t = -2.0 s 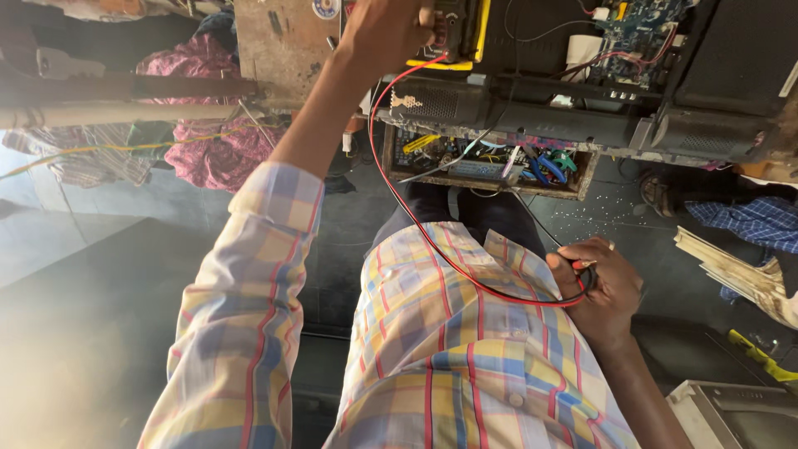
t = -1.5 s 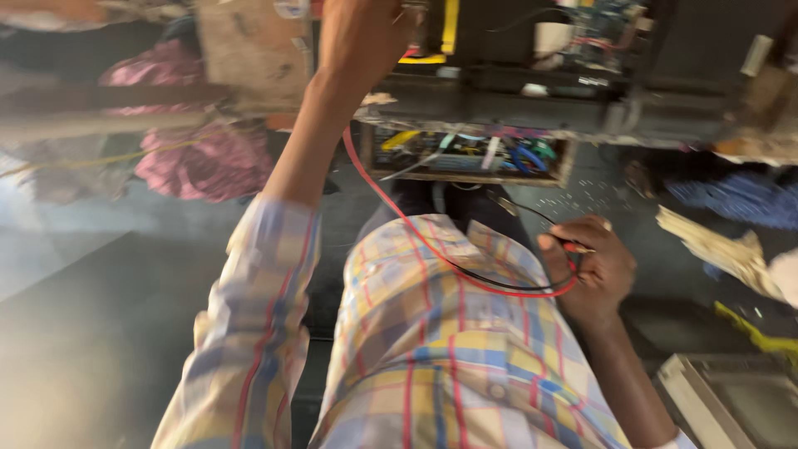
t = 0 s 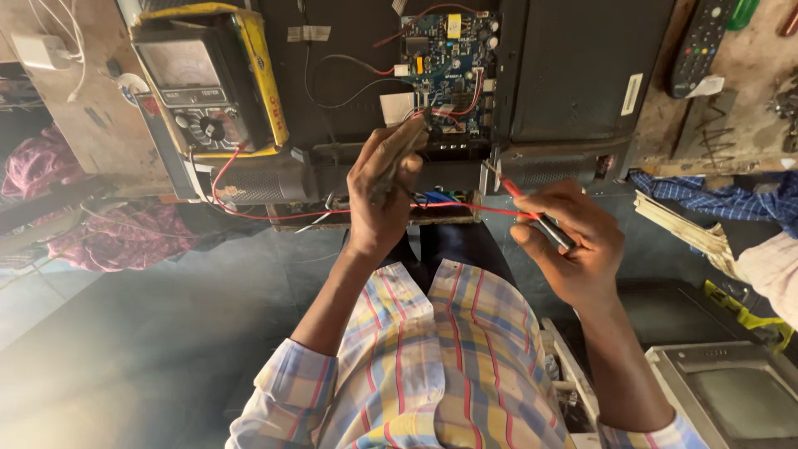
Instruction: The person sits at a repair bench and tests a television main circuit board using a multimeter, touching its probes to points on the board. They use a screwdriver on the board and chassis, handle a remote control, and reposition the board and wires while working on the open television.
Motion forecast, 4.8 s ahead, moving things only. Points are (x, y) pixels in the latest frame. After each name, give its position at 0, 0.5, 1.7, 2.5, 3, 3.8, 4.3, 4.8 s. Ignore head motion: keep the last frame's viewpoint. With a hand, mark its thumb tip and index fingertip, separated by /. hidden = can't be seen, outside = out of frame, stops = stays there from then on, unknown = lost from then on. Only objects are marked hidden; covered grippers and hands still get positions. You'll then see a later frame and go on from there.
red multimeter probe: (534, 212) (535, 140) (502, 100) (499, 97) (500, 97) (490, 98) (494, 93) (496, 90)
black multimeter probe: (397, 165) (428, 142) (437, 135) (442, 139) (443, 139) (445, 138) (458, 135) (461, 134)
left hand: (417, 155)/(417, 119) (447, 127)/(438, 89) (448, 117)/(447, 78) (448, 124)/(449, 80) (447, 137)/(450, 80) (453, 119)/(452, 82) (466, 129)/(459, 80) (472, 125)/(461, 75)
right hand: (514, 226)/(527, 199) (512, 127)/(524, 119) (480, 80)/(484, 68) (477, 78)/(481, 67) (477, 78)/(481, 65) (469, 85)/(471, 64) (478, 79)/(478, 65) (480, 69)/(476, 61)

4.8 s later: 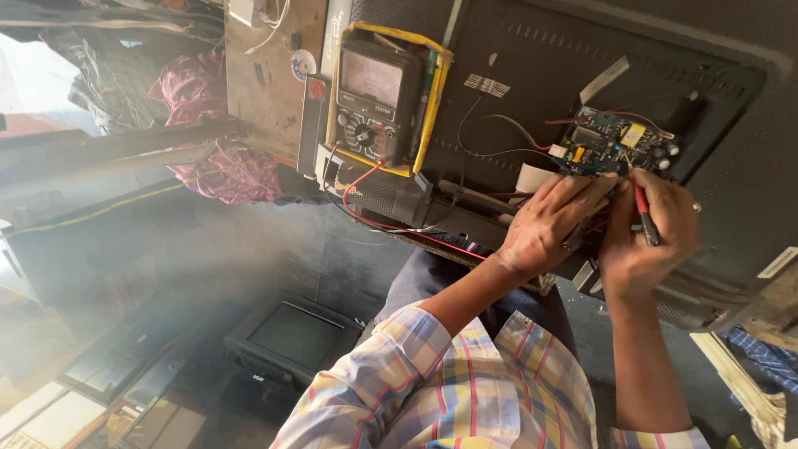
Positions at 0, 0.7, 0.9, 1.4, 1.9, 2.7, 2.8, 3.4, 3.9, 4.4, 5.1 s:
red multimeter probe: (642, 205) (636, 205) (633, 205) (631, 205) (631, 204) (632, 205) (632, 206) (641, 206) (642, 229) (540, 322) (547, 313)
black multimeter probe: (581, 224) (580, 225) (574, 225) (570, 223) (569, 223) (570, 223) (568, 224) (585, 221) (562, 236) (524, 309) (533, 302)
left hand: (594, 219)/(611, 174) (583, 222)/(609, 185) (583, 213)/(608, 177) (576, 221)/(605, 175) (577, 218)/(606, 174) (575, 220)/(607, 174) (572, 221)/(605, 174) (595, 219)/(614, 174) (574, 225)/(594, 191) (515, 305)/(535, 270) (346, 236)/(347, 229)
right hand: (633, 177)/(636, 171) (623, 187)/(636, 170) (619, 188)/(633, 170) (615, 185)/(632, 169) (614, 184)/(631, 169) (616, 184)/(632, 169) (614, 184)/(631, 169) (630, 180)/(637, 174) (624, 202)/(637, 192) (527, 309)/(541, 284) (523, 302)/(533, 295)

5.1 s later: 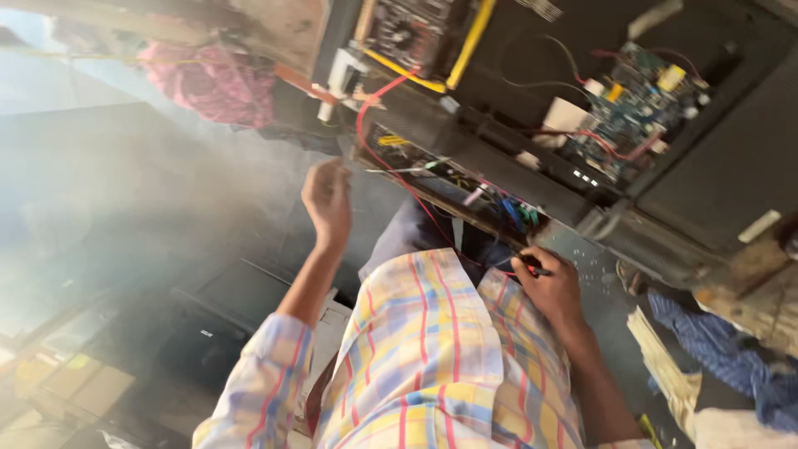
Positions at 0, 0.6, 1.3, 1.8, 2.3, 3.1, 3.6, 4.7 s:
red multimeter probe: (534, 271) (528, 264) (517, 226) (513, 226) hidden hidden hidden hidden
black multimeter probe: (521, 259) (522, 252) (516, 216) (510, 212) hidden hidden hidden hidden
left hand: (343, 170)/(345, 163) (301, 94)/(307, 87) (299, 86)/(305, 80) (302, 122)/(299, 96) (355, 167)/(346, 147) (443, 190)/(441, 148) (422, 184)/(419, 146) (432, 191)/(430, 162)
right hand: (512, 259)/(521, 254) (507, 250)/(518, 247) (500, 209)/(509, 215) (501, 211)/(506, 218) (490, 203)/(508, 192) (544, 254)/(550, 240) (597, 252)/(597, 239) unknown

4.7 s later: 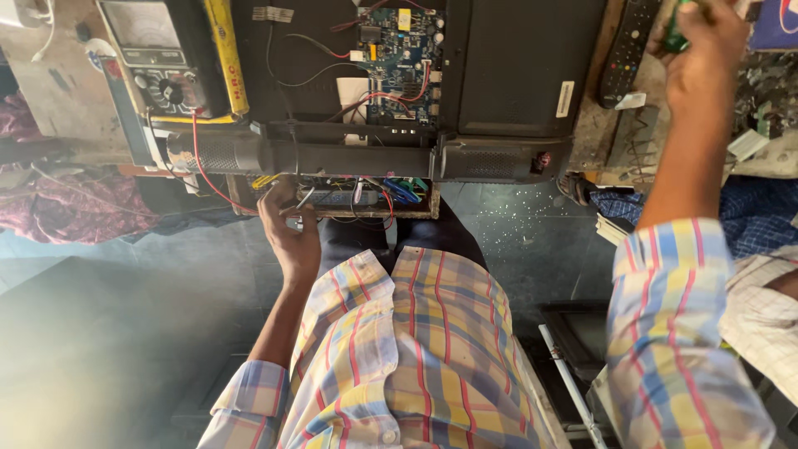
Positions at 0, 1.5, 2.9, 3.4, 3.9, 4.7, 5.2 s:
green-handled screwdriver with yellow shaft: hidden (517, 157) (498, 155) (508, 149) (518, 144) (549, 142) (606, 106)
left hand: (308, 207)/(288, 183) (431, 129)/(473, 114) (466, 139)/(467, 121) (487, 131)/(488, 106) (477, 117)/(482, 76) (443, 134)/(454, 106) (454, 90)/(445, 85)

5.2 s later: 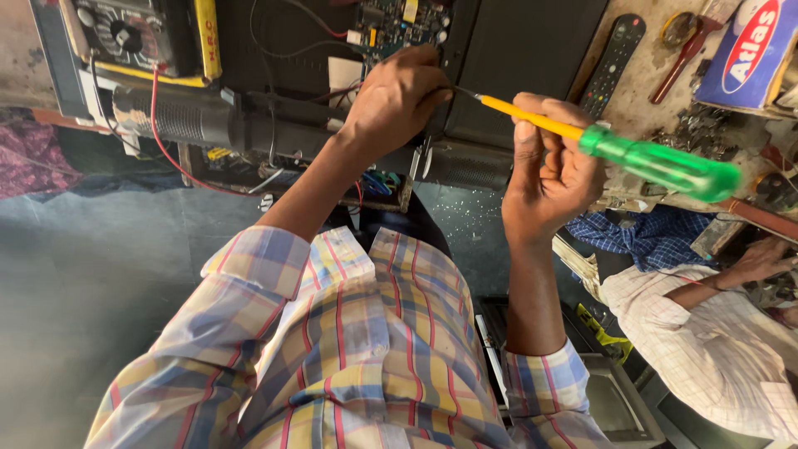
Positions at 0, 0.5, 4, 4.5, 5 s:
green-handled screwdriver with yellow shaft: (598, 141) outside (496, 48) (498, 44) (529, 46)
long black plastic strip: hidden hidden hidden (462, 24) (503, 22)
left hand: (446, 92)/(438, 85) (439, 27)/outside unknown
right hand: (528, 121)/(548, 104) outside (463, 88)/(479, 95) (468, 85)/(487, 84) (493, 80)/(515, 83)

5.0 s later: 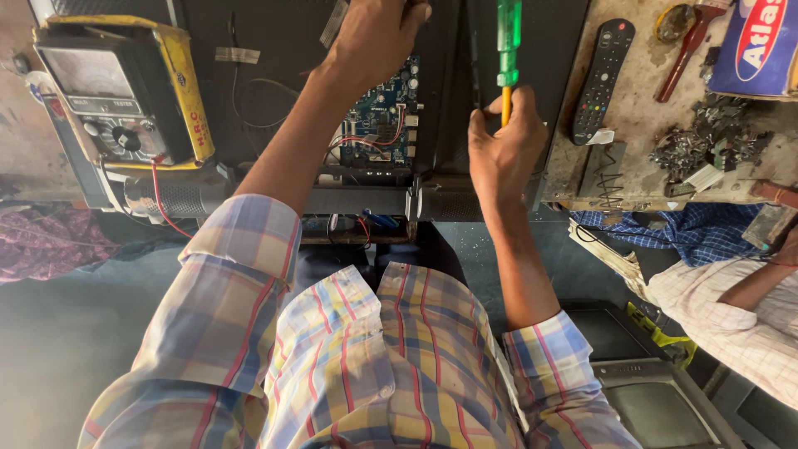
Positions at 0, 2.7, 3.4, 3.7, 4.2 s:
green-handled screwdriver with yellow shaft: (507, 72) (702, 78) (704, 140) (750, 164) (576, 213)
long black plastic strip: (475, 56) (567, 98) (578, 97) stops
black remote control: (601, 81) (640, 55) stops
left hand: (431, 3)/(423, 1) (598, 69)/(622, 52) (591, 65)/(619, 42) (493, 69)/(505, 49) (336, 129)/(344, 108)
right hand: (477, 109)/(498, 111) (700, 50)/(698, 67) (690, 141)/(678, 153) (720, 172)/(698, 171) (513, 196)/(535, 183)

